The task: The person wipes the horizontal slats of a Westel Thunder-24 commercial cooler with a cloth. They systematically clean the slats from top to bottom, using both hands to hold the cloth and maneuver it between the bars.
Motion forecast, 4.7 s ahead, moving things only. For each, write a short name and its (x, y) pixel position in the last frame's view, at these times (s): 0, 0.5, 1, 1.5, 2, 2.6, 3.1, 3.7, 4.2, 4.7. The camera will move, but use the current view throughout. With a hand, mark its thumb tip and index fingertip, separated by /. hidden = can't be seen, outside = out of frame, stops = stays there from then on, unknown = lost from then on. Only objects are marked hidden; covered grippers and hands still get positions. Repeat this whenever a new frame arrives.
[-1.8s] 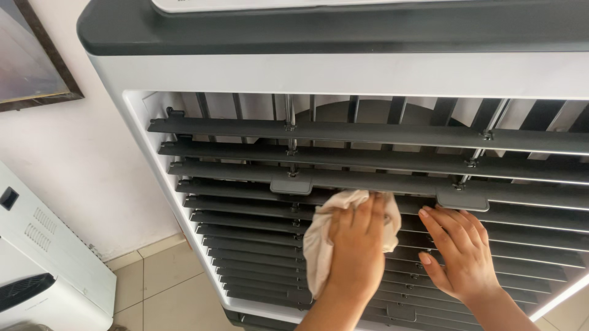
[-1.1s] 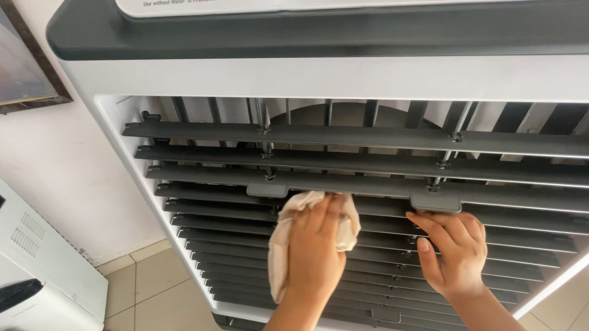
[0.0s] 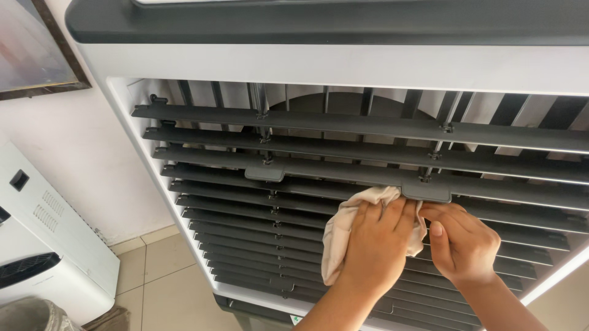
beige cleaning cloth: (370, 227) (280, 219) (341, 224) (331, 224) (335, 220) (298, 216) (212, 198) (246, 208) (241, 206) (248, 211)
left hand: (404, 232)/(412, 196) (306, 219)/(308, 183) (374, 226)/(388, 200) (355, 225)/(366, 189) (367, 219)/(376, 190) (327, 234)/(338, 204) (239, 210)/(242, 182) (281, 211)/(279, 184) (277, 203)/(272, 180) (275, 210)/(273, 181)
right hand: (434, 214)/(423, 212) (435, 209)/(426, 214) (433, 210)/(424, 215) (434, 209)/(421, 211) (436, 209)/(421, 212) (347, 233)/(348, 214) (290, 198)/(291, 193) (293, 191)/(291, 183) stops

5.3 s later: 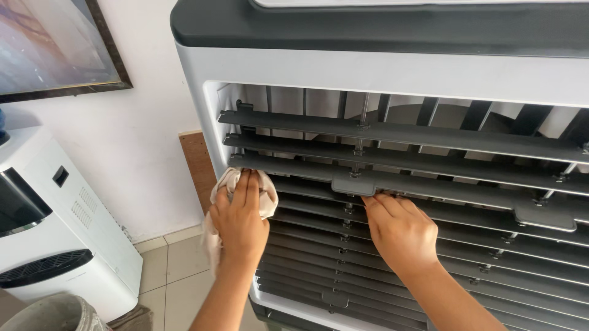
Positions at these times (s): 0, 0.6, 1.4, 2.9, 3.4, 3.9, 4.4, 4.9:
beige cleaning cloth: (238, 211) (298, 218) (266, 215) (319, 213) (271, 181) (306, 199) (244, 193) (250, 193)
left hand: (259, 216)/(256, 175) (323, 238)/(332, 191) (290, 227)/(292, 179) (357, 215)/(353, 188) (297, 191)/(301, 163) (331, 209)/(338, 172) (269, 188)/(266, 155) (275, 201)/(277, 167)
right hand: (371, 200)/(369, 197) (372, 201)/(368, 193) (373, 203)/(370, 198) (372, 221)/(371, 208) (399, 196)/(397, 185) (404, 188)/(399, 181) (407, 188)/(401, 182) (394, 195)/(394, 182)

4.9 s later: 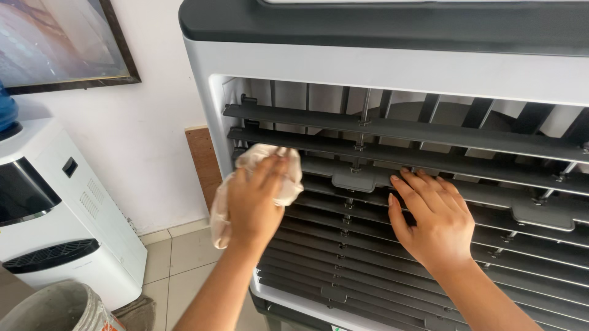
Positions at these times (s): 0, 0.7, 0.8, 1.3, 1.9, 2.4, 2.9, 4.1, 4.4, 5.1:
beige cleaning cloth: (256, 187) (222, 127) (227, 141) (218, 113) (238, 202) (226, 145) (243, 210) (233, 175) (244, 187) (339, 219)
left hand: (280, 195)/(282, 163) (241, 123)/(206, 93) (241, 142)/(213, 115) (238, 89)/(215, 83) (233, 193)/(231, 186) (234, 121)/(215, 112) (240, 207)/(240, 204) (237, 174)/(221, 160) (251, 188)/(220, 166) (358, 237)/(350, 195)
right hand: (396, 192)/(396, 179) (281, 180)/(278, 146) (280, 178)/(275, 146) (275, 170)/(277, 156) (279, 169)/(283, 161) (283, 168)/(285, 154) (281, 171)/(283, 160) (342, 233)/(336, 202) (367, 236)/(357, 206) (399, 237)/(390, 211)

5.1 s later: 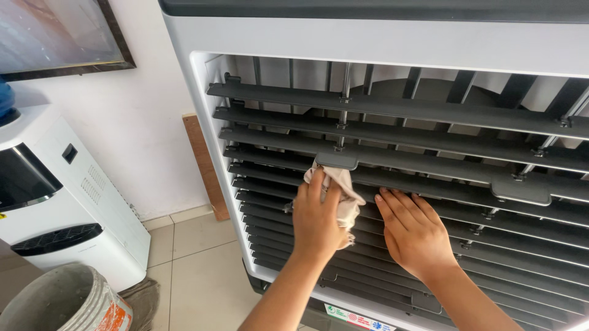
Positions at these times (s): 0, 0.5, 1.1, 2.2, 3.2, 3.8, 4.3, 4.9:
beige cleaning cloth: (329, 204) (279, 200) (295, 208) (259, 209) (259, 199) (320, 212) (254, 206) (264, 211)
left hand: (349, 223)/(340, 180) (296, 212)/(284, 172) (313, 217)/(319, 195) (274, 217)/(277, 187) (278, 207)/(289, 192) (337, 227)/(354, 197) (272, 221)/(279, 185) (284, 219)/(281, 188)
right hand: (389, 221)/(379, 195) (384, 205)/(382, 199) (388, 204)/(384, 199) (390, 206)/(386, 200) (389, 212)/(384, 199) (425, 231)/(414, 215) (428, 227)/(418, 217) (369, 212)/(361, 194)

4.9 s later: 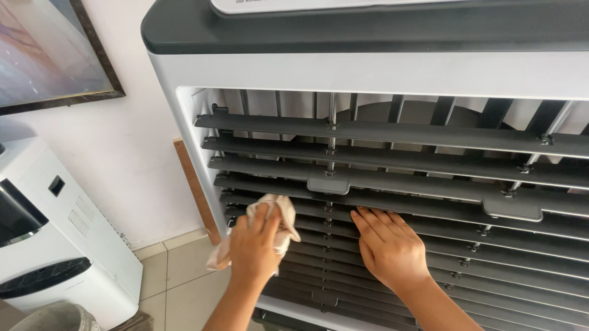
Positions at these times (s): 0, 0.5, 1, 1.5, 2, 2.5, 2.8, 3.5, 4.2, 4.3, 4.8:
beige cleaning cloth: (260, 232) (283, 237) (242, 234) (262, 239) (281, 241) (226, 230) (284, 238) (285, 237) (271, 235) (256, 230) (267, 238)
left hand: (280, 239)/(276, 208) (302, 246)/(296, 207) (266, 233)/(254, 197) (278, 248)/(281, 206) (306, 252)/(297, 207) (250, 238)/(240, 195) (308, 243)/(301, 207) (300, 247)/(301, 206) (293, 239)/(295, 205) (274, 242)/(281, 205) (285, 248)/(279, 201)

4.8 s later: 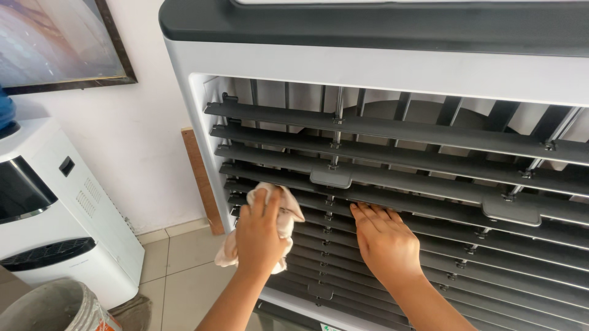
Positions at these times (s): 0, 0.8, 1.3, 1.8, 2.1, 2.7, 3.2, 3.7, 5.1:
beige cleaning cloth: (264, 226) (301, 237) (324, 244) (341, 241) (395, 260) (371, 257) (385, 261) (382, 261) (358, 258)
left hand: (280, 237)/(277, 191) (323, 244)/(304, 200) (349, 252)/(328, 215) (364, 248)/(347, 207) (419, 276)/(423, 227) (397, 268)/(384, 218) (404, 281)/(414, 234) (413, 270)/(393, 218) (383, 277)/(382, 220)
right hand: (361, 218)/(355, 206) (385, 233)/(375, 216) (451, 238)/(454, 237) (476, 245)/(476, 230) (492, 238)/(491, 231) (483, 241)/(483, 232) stops

